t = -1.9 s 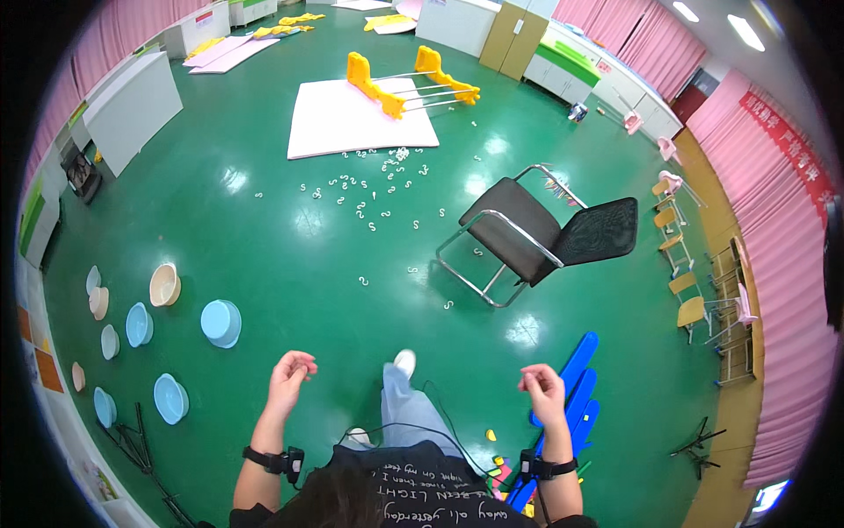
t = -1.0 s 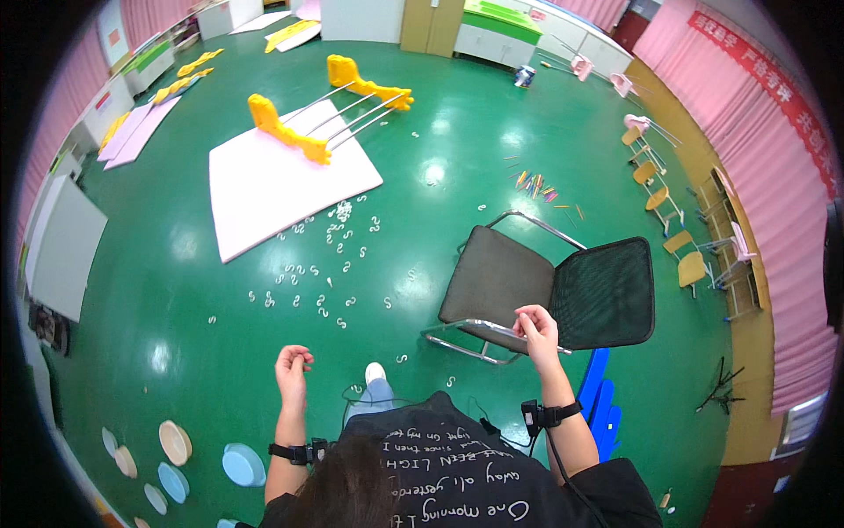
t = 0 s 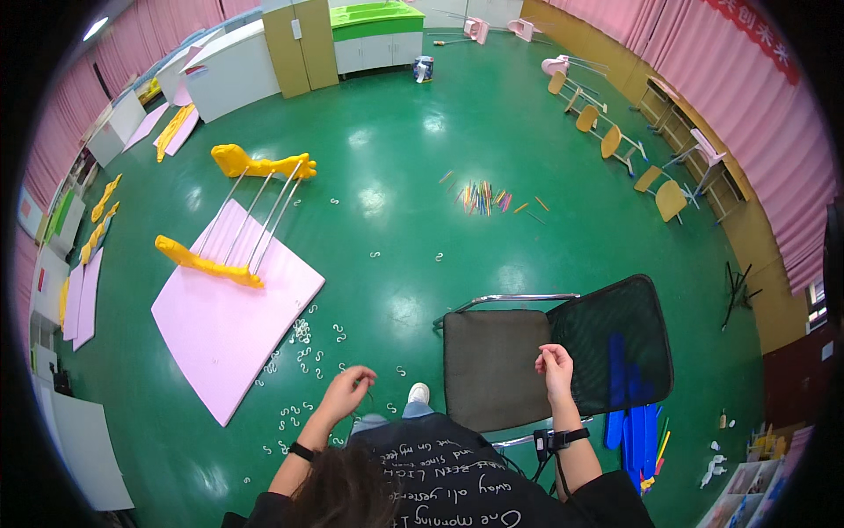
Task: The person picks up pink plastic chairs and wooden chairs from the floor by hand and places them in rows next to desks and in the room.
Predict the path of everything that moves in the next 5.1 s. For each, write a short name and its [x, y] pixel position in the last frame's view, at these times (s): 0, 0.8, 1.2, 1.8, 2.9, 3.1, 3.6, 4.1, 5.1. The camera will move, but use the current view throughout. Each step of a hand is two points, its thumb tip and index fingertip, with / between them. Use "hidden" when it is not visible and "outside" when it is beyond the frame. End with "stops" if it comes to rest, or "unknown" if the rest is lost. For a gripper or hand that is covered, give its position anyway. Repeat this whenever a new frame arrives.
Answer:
left hand: [366, 380]/[371, 378] [373, 202]/[377, 203] [362, 143]/[365, 142] [411, 69]/[414, 69] [448, 28]/[449, 28] [447, 21]/[447, 21] [449, 14]/[450, 14] [464, 7]/[465, 8] [487, 5]/[488, 6]
right hand: [545, 349]/[541, 348] [547, 236]/[544, 236] [535, 149]/[533, 149] [493, 67]/[491, 67] [490, 24]/[489, 24] [485, 17]/[484, 17] [483, 8]/[482, 8] [493, 6]/[492, 6] [510, 5]/[509, 5]

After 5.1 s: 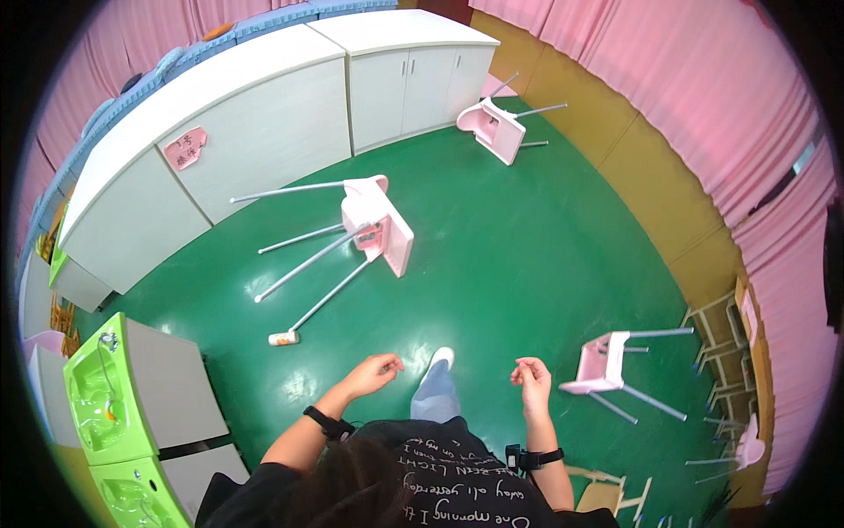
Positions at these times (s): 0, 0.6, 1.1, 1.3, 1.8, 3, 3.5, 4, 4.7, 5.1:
pink plastic high chair: [373, 224] [373, 224] [364, 222] [367, 223] [369, 209] [536, 155] [592, 178] [647, 194] [698, 231] [713, 250]
left hand: [393, 373]/[399, 370] [396, 237]/[400, 236] [384, 235]/[376, 233] [387, 230]/[379, 233] [382, 214]/[372, 221] [511, 125]/[509, 128] [569, 141]/[567, 145] [630, 159]/[624, 163] [689, 201]/[685, 204] [704, 221]/[700, 224]
right hand: [522, 362]/[518, 362] [500, 208]/[497, 209] [496, 203]/[493, 202] [490, 208]/[487, 208] [494, 200]/[491, 199] [575, 211]/[572, 221] [613, 229]/[611, 240] [656, 233]/[654, 244] [702, 266]/[698, 275] [717, 279]/[713, 287]

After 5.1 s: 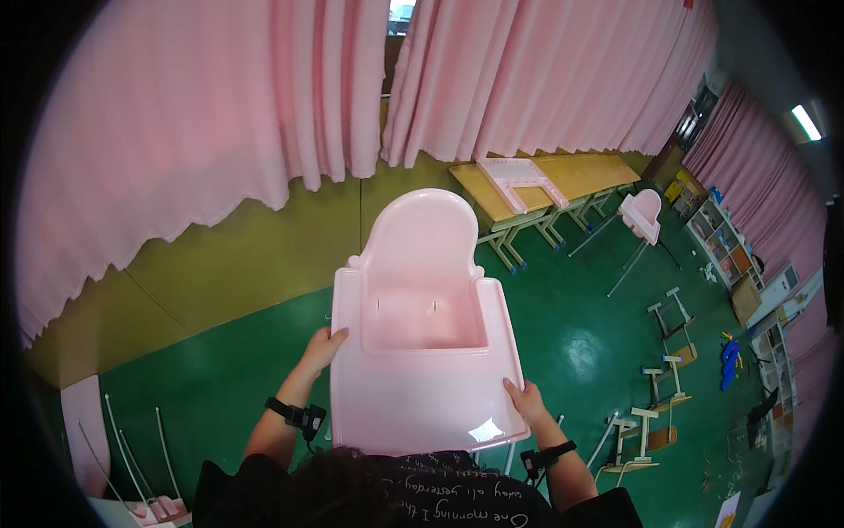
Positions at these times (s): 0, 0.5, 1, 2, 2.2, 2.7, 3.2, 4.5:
pink plastic high chair: [422, 319] [443, 231] [435, 207] [436, 215] [435, 213] [437, 222] stops
left hand: [344, 330]/[344, 335] [378, 248]/[376, 258] [391, 230]/[386, 243] [392, 249]/[383, 252] [392, 247]/[384, 250] [389, 260]/[377, 266] [405, 279]/[393, 283] [573, 254]/[576, 256]
right hand: [505, 380]/[507, 382] [512, 267]/[513, 280] [493, 221]/[495, 231] [488, 241]/[492, 251] [489, 240]/[493, 250] [487, 244]/[491, 254] [503, 255]/[504, 256] [644, 325]/[647, 320]

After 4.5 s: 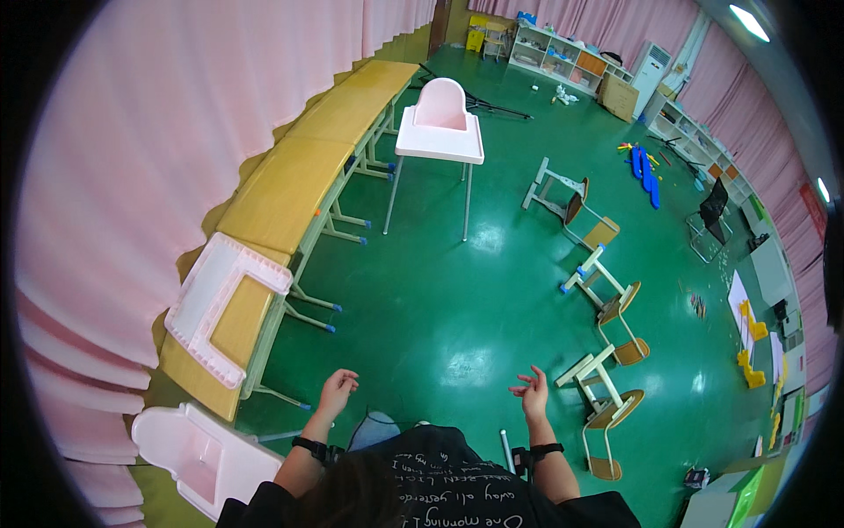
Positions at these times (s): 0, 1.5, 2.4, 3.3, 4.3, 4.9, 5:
pink plastic high chair: [439, 125] [439, 125] [438, 129] [440, 136] [457, 150] [434, 186] [432, 190]
left hand: [348, 380]/[354, 378] [472, 144]/[473, 144] [471, 139]/[476, 141] [470, 137]/[470, 144] [490, 148]/[490, 157] [484, 182]/[484, 193] [483, 184]/[483, 196]
right hand: [530, 382]/[531, 367] [553, 143]/[551, 144] [463, 80]/[461, 82] [420, 106]/[419, 112] [436, 108]/[434, 118] [408, 138]/[407, 151] [406, 140]/[405, 153]

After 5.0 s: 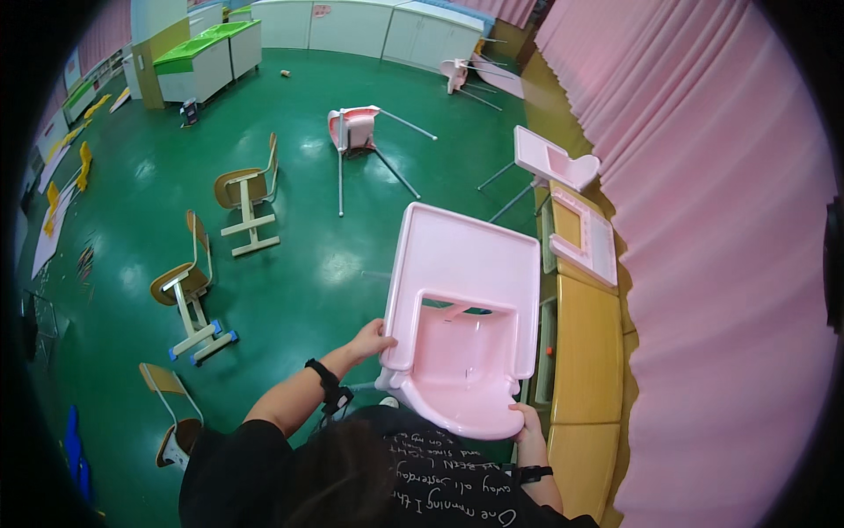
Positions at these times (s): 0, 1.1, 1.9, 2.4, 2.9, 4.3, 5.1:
pink plastic high chair: [463, 330] [479, 154] [464, 121] [460, 104] [460, 88] [504, 90] [535, 101]
left hand: [395, 342]/[393, 330] [440, 152]/[440, 153] [433, 117]/[434, 120] [429, 107]/[429, 108] [429, 93]/[428, 95] [480, 90]/[480, 92] [518, 98]/[519, 103]
right hand: [511, 405]/[499, 401] [513, 193]/[505, 198] [491, 145]/[485, 152] [489, 125]/[483, 127] [488, 104]/[482, 107] [524, 107]/[517, 112] [527, 105]/[524, 110]

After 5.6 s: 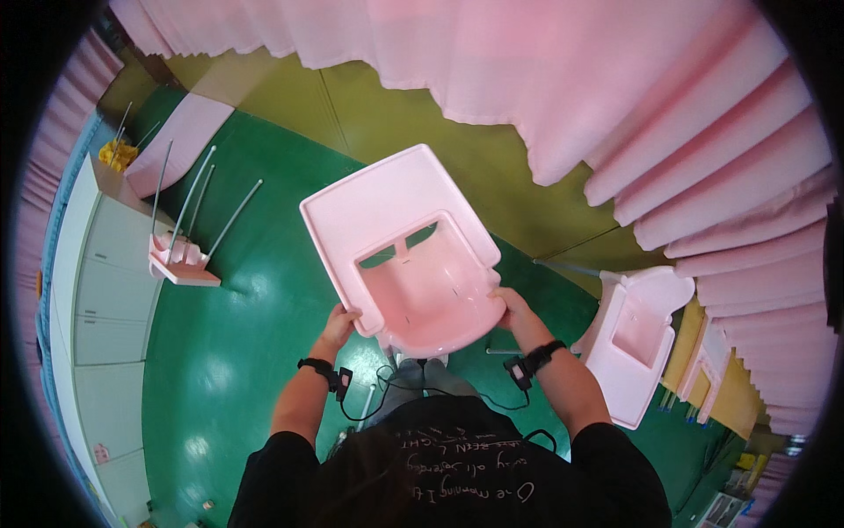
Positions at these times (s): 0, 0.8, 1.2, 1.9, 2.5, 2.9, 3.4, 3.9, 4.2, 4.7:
pink plastic high chair: [411, 264] [391, 244] [405, 246] [407, 248] [450, 243] [461, 261] [462, 262] [466, 266] [453, 259] [477, 252]
left hand: [359, 313]/[359, 302] [322, 299]/[327, 297] [289, 219]/[288, 211] [316, 216]/[316, 212] [351, 280]/[349, 274] [359, 287]/[350, 275] [382, 214]/[374, 192] [388, 208]/[381, 202] [361, 224]/[355, 224] [378, 250]/[377, 252]
right hand: [491, 296]/[477, 293] [479, 296]/[466, 296] [398, 343]/[392, 345] [387, 316]/[382, 313] [482, 307]/[474, 309] [495, 328]/[492, 326] [411, 352]/[416, 351] [413, 347]/[422, 348] [429, 355]/[438, 352] [500, 342]/[512, 339]

